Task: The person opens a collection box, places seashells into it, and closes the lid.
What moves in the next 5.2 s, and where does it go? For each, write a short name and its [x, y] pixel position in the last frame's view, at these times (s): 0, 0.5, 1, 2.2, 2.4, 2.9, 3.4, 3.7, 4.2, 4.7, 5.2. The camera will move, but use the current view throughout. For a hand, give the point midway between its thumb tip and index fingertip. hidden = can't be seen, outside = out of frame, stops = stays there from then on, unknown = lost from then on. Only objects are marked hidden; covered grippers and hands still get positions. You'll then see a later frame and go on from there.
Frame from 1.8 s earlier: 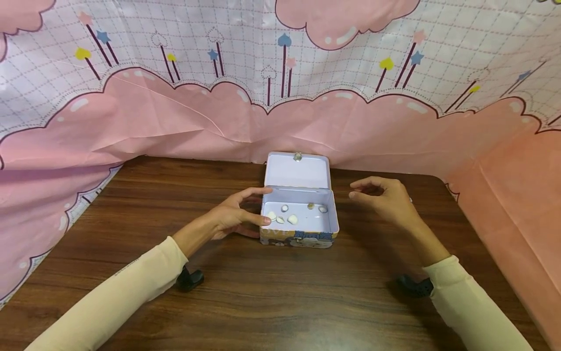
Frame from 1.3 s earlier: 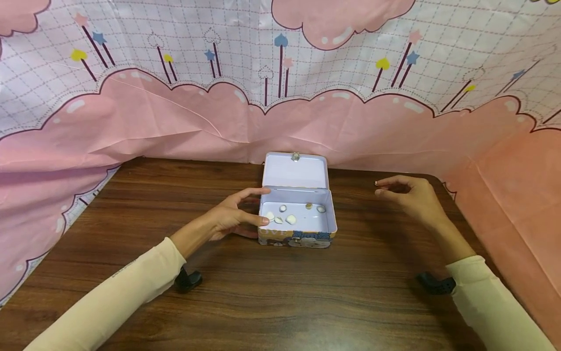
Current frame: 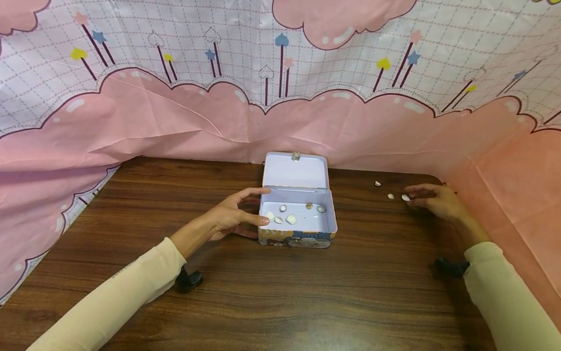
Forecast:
white oval seashell: [406, 198] [406, 198] [405, 197] [396, 190] [390, 190] [373, 188] [356, 188] [345, 189] [328, 188] [313, 192] hidden
right hand: [406, 195] [406, 196] [404, 196] [397, 191] [391, 191] [374, 190] [357, 190] [346, 190] [330, 190] [315, 194] [314, 194]

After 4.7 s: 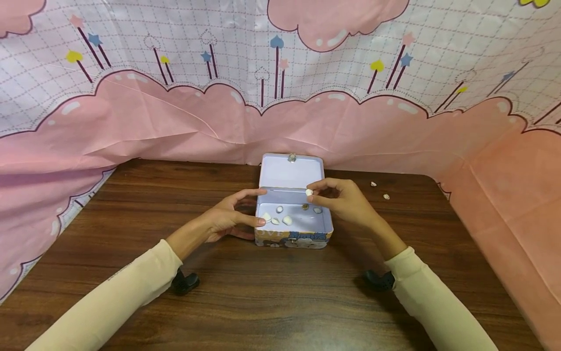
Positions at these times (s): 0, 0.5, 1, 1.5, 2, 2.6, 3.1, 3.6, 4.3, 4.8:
right hand: [311, 194] [311, 194] [328, 191] [346, 191] [371, 188] [389, 191] [388, 194] [387, 196] [386, 194] [383, 188]

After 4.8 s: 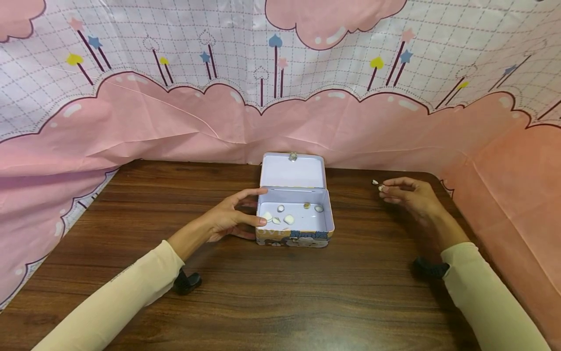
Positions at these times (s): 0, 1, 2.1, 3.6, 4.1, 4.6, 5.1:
small cream and brown seashell: [380, 188] [351, 188] [319, 184] [298, 207] stops
right hand: [384, 186] [355, 185] [325, 184] [360, 170] [378, 170] [379, 175] [378, 181]

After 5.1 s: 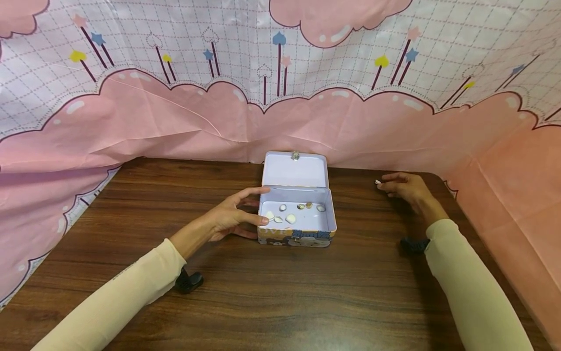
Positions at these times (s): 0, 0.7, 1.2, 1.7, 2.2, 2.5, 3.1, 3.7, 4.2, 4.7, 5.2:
small white seashell: [378, 182] [377, 182] [374, 183] [370, 185] [355, 185] [347, 186] [331, 186] [311, 188] hidden hidden hidden
left hand: [272, 204] [272, 204] [273, 204] [272, 204] [272, 205] [272, 204] [273, 204] [272, 204] [273, 204] [272, 197] [260, 169]
right hand: [381, 181] [378, 181] [375, 183] [371, 185] [356, 185] [347, 186] [332, 187] [313, 191] [314, 190] [332, 176] [343, 167]

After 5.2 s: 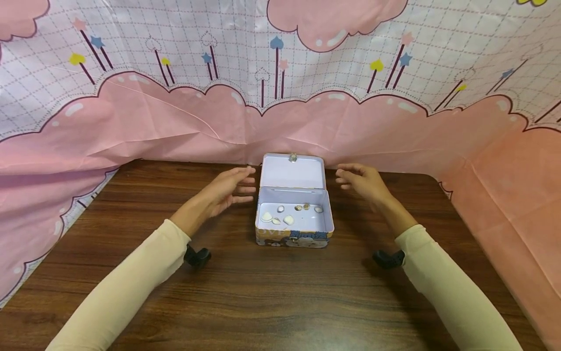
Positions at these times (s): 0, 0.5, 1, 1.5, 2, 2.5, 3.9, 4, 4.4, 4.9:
cartoon tin box with hinged lid: [294, 208] [294, 208] [294, 205] [294, 197] [295, 193] stops
left hand: [258, 170] [259, 161] [263, 156] [264, 147] [263, 145] [265, 148] [270, 169] [271, 170] [271, 174] [271, 178]
right hand: [340, 169] [333, 164] [329, 159] [330, 156] [330, 151] [332, 147] [335, 169] [335, 170] [335, 174] [334, 189]

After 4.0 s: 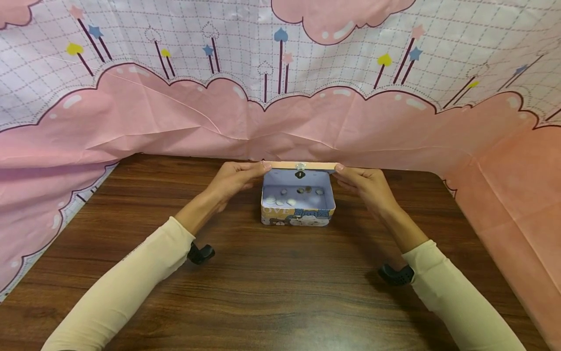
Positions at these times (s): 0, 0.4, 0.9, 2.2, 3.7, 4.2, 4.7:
left hand: [273, 167] [273, 171] [273, 175] [273, 186] stops
right hand: [339, 168] [338, 172] [338, 187] [305, 215] [302, 222] [311, 201] unknown

